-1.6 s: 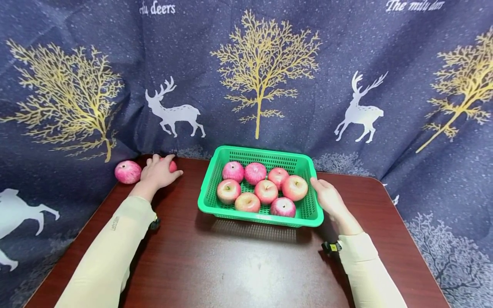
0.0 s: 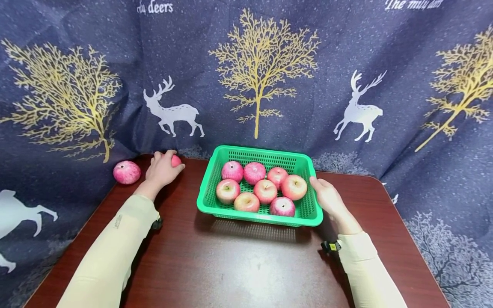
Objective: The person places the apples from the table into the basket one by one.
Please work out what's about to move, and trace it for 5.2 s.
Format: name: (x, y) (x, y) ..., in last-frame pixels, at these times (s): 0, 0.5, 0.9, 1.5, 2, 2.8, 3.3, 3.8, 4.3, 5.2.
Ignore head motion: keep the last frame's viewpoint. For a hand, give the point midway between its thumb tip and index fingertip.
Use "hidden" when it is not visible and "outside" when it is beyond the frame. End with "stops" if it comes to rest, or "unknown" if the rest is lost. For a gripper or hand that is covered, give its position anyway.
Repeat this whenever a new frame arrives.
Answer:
red apple: (171, 163) (181, 148) (196, 141) (214, 142) (235, 150) (264, 171) (277, 181) (288, 192) (295, 200) (303, 204)
left hand: (177, 158) (186, 140) (201, 135) (219, 135) (241, 144) (271, 168) (282, 179) (296, 190) (302, 201) (312, 201)

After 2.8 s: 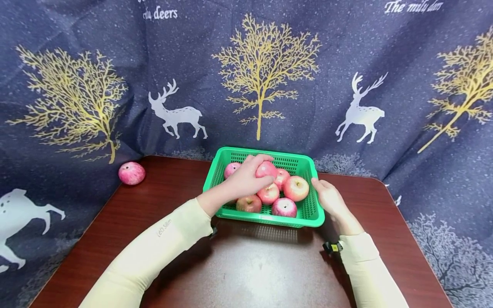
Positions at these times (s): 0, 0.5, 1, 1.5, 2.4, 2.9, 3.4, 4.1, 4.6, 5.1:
red apple: (266, 172) (279, 182) (290, 193) (297, 201) (305, 205) stops
left hand: (273, 169) (283, 179) (297, 191) (303, 202) (314, 202) (314, 203) (314, 206) (314, 202) (311, 200) (298, 194)

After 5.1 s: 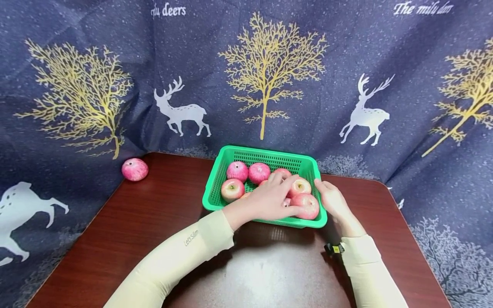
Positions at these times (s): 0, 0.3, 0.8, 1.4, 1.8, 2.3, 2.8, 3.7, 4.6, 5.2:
left hand: (302, 194) (283, 181) (242, 159) (207, 153) (187, 148) (171, 148) (160, 150) (151, 155) (142, 162) (144, 164)

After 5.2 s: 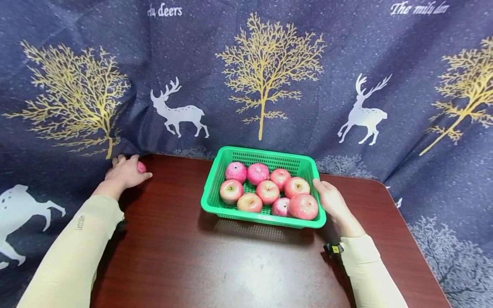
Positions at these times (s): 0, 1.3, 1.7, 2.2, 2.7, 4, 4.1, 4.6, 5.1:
pink-red streaked apple: (134, 170) (134, 171) (138, 167) (156, 157) (174, 151) (225, 152) (228, 153) (242, 162) (249, 173)
left hand: (142, 165) (140, 168) (144, 163) (160, 152) (178, 144) (231, 148) (234, 150) (249, 159) (256, 172)

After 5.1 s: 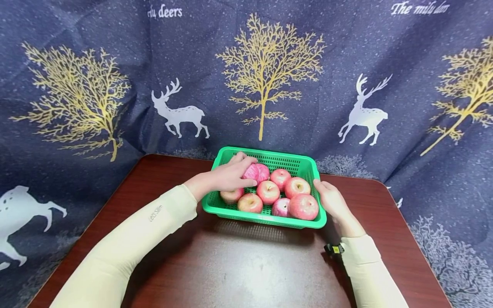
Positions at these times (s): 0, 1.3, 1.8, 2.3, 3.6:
left hand: (256, 172) (263, 183) (263, 183) (258, 172) (215, 168)

